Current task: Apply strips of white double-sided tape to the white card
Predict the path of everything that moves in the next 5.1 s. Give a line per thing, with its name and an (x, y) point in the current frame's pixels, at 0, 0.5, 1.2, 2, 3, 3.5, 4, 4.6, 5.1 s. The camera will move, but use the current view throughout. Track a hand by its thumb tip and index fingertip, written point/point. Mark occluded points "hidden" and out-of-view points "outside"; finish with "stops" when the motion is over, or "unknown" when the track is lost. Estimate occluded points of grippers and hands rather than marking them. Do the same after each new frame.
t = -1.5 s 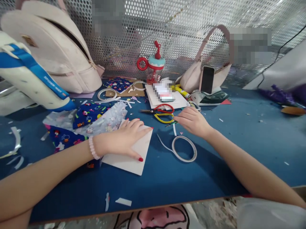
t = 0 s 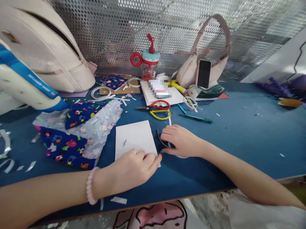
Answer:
white card: (136, 142) (139, 147) (147, 142) (153, 147) (152, 151) stops
roll of white double-sided tape: (180, 146) (190, 140) (189, 138) (187, 137) (188, 137) (188, 137) (188, 137) (189, 137) (186, 131)
left hand: (149, 166)/(160, 157) (123, 161)/(108, 157) (129, 122)/(122, 118) (138, 134)/(135, 123) (133, 162)/(147, 135) (133, 163)/(147, 134) (134, 162)/(147, 134) (146, 150)/(146, 139) unknown
right hand: (161, 151)/(166, 145) (180, 138)/(178, 142) (162, 151)/(166, 134) (167, 134)/(172, 132) unknown

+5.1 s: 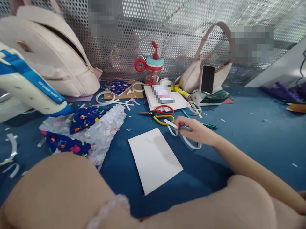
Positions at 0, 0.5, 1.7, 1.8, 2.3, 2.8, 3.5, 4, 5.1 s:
roll of white double-sided tape: (191, 137) hidden (189, 153) (191, 152) stops
right hand: (181, 132)/(178, 131) (178, 136)/(178, 136) (172, 156)/(177, 152) (176, 153)/(181, 148) (160, 166)/(156, 162) (155, 176)/(151, 171) (150, 166)/(148, 168) stops

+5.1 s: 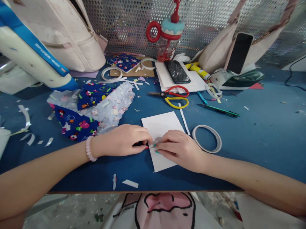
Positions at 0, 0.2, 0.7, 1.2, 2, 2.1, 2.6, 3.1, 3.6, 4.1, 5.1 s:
left hand: (144, 145)/(148, 146) (148, 147)/(149, 149) (150, 151)/(144, 151) (150, 152)/(143, 151) (149, 146)/(149, 146) (150, 146)/(149, 146) (149, 146)/(149, 147) (148, 146)/(149, 147) (149, 146)/(148, 147) (150, 145)/(150, 145) (140, 151)/(148, 151)

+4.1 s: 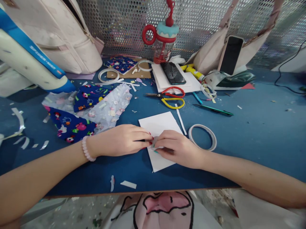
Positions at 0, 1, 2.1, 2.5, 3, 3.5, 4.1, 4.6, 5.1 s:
roll of white double-sided tape: (202, 138) (202, 138) (202, 138) (206, 141) (213, 141) (222, 142) (215, 140) stops
left hand: (147, 146)/(148, 145) (138, 152)/(146, 152) (140, 147)/(150, 150) (141, 148)/(151, 151) (143, 150)/(152, 153) (144, 152)/(151, 153) (145, 152)/(152, 153) (142, 153)/(153, 154) (142, 154)/(152, 154)
right hand: (157, 148)/(154, 152) (157, 147)/(155, 151) (163, 145)/(156, 143) (182, 139)/(185, 140) (187, 137)/(192, 144) (184, 138)/(202, 141) (182, 134)/(181, 141) (181, 134)/(179, 139) (183, 135)/(185, 139)

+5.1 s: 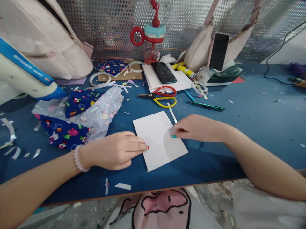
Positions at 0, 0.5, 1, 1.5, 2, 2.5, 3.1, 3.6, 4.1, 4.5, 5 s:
white card: (159, 140) (159, 140) (159, 140) (159, 140) (148, 142) (147, 141) stops
roll of white double-sided tape: (204, 138) (204, 139) (203, 141) (203, 142) (194, 143) (191, 141) (191, 143) (190, 147) (191, 147) stops
left hand: (135, 155)/(146, 154) (134, 153)/(146, 155) (135, 153)/(145, 154) (135, 154)/(146, 154) (140, 157)/(151, 152) (141, 157)/(155, 144) (142, 158)/(155, 144) (141, 158)/(155, 145) (142, 159)/(155, 145) (141, 158)/(156, 147) (140, 158)/(156, 149)
right hand: (175, 133)/(178, 137) (180, 134)/(188, 137) (182, 134)/(190, 136) (182, 135)/(190, 136) (171, 136)/(178, 140) (168, 132)/(171, 136) (168, 132)/(177, 135) (169, 132)/(179, 135) (169, 131)/(177, 137) (169, 131)/(174, 137) (169, 131)/(172, 136)

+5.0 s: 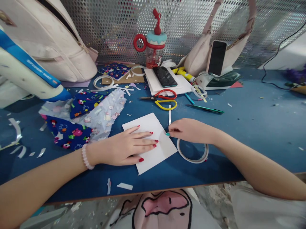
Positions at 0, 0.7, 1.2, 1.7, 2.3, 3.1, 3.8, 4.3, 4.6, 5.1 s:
white card: (149, 142) (149, 142) (149, 142) (149, 142) (148, 140) (149, 142) (128, 114) (129, 132) stops
roll of white double-sided tape: (193, 148) (193, 150) (193, 150) (193, 150) (193, 150) (186, 148) (177, 152) (178, 172) stops
green pen-style craft knife: (206, 109) (206, 109) (204, 107) (187, 121) (181, 137) (176, 130) (172, 136) (176, 138) (169, 123) (167, 121)
left hand: (141, 158)/(157, 150) (138, 154)/(151, 150) (132, 175)/(150, 151) (134, 179)/(149, 151) (137, 152)/(150, 142) (123, 138)/(131, 138) (114, 106)/(121, 95) (125, 121)/(131, 114) (135, 146)/(148, 133) (136, 147)/(149, 135)
right hand: (170, 133)/(173, 138) (178, 114)/(176, 115) (198, 108)/(198, 109) (177, 136)/(172, 125) (169, 144)/(160, 136) (170, 137)/(166, 137) (167, 142)/(168, 140) (167, 147)/(168, 142) (163, 133)/(159, 134) (158, 130)/(155, 131)

